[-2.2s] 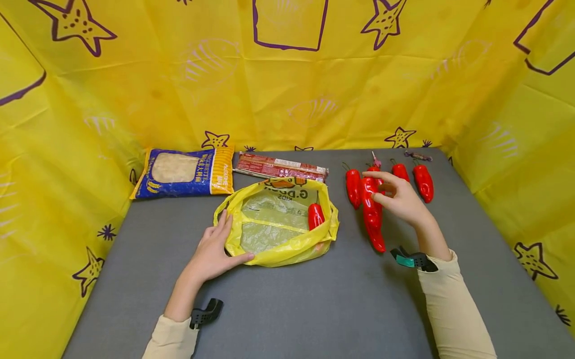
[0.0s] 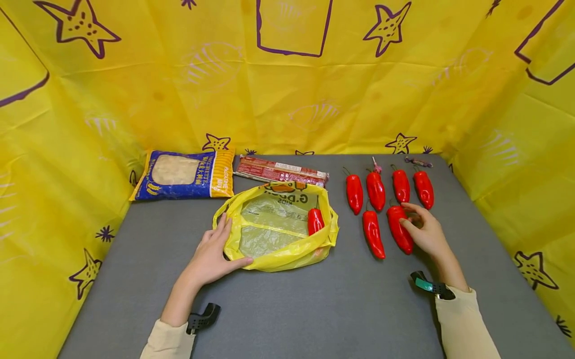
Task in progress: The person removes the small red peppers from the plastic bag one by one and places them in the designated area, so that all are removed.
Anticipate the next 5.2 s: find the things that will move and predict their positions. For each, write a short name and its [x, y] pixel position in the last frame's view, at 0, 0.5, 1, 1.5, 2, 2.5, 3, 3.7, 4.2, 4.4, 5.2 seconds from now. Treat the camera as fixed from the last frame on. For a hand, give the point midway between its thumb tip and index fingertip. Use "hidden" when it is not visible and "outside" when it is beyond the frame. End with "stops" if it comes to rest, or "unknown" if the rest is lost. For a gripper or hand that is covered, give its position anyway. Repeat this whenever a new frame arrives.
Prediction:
small red pepper: [315, 222] [315, 222] [315, 222] [315, 222] [315, 222] [315, 222] [315, 222] [308, 223] [305, 222] [303, 222] [292, 216]
right hand: [401, 212] [402, 213] [399, 201] [357, 178] [309, 169] [280, 195] [299, 212] [294, 218] [294, 219] [293, 214] [283, 198]

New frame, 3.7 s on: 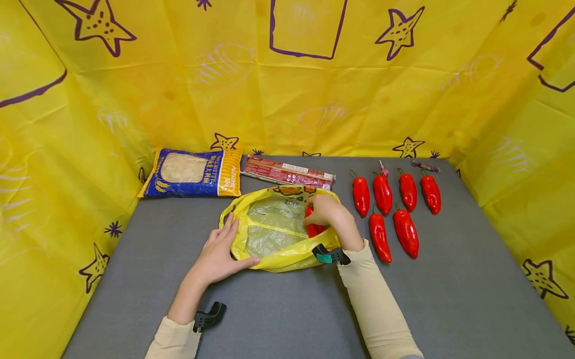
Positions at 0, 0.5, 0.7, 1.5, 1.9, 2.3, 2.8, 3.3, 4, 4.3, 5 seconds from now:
small red pepper: [314, 224] [312, 223] [310, 223] [299, 216] [296, 213] [297, 217] [300, 220] [310, 214] [346, 217] [369, 219] [424, 231]
right hand: [301, 218] [301, 220] [300, 215] [291, 199] [289, 196] [289, 200] [291, 202] [301, 196] [341, 199] [366, 201] [424, 213]

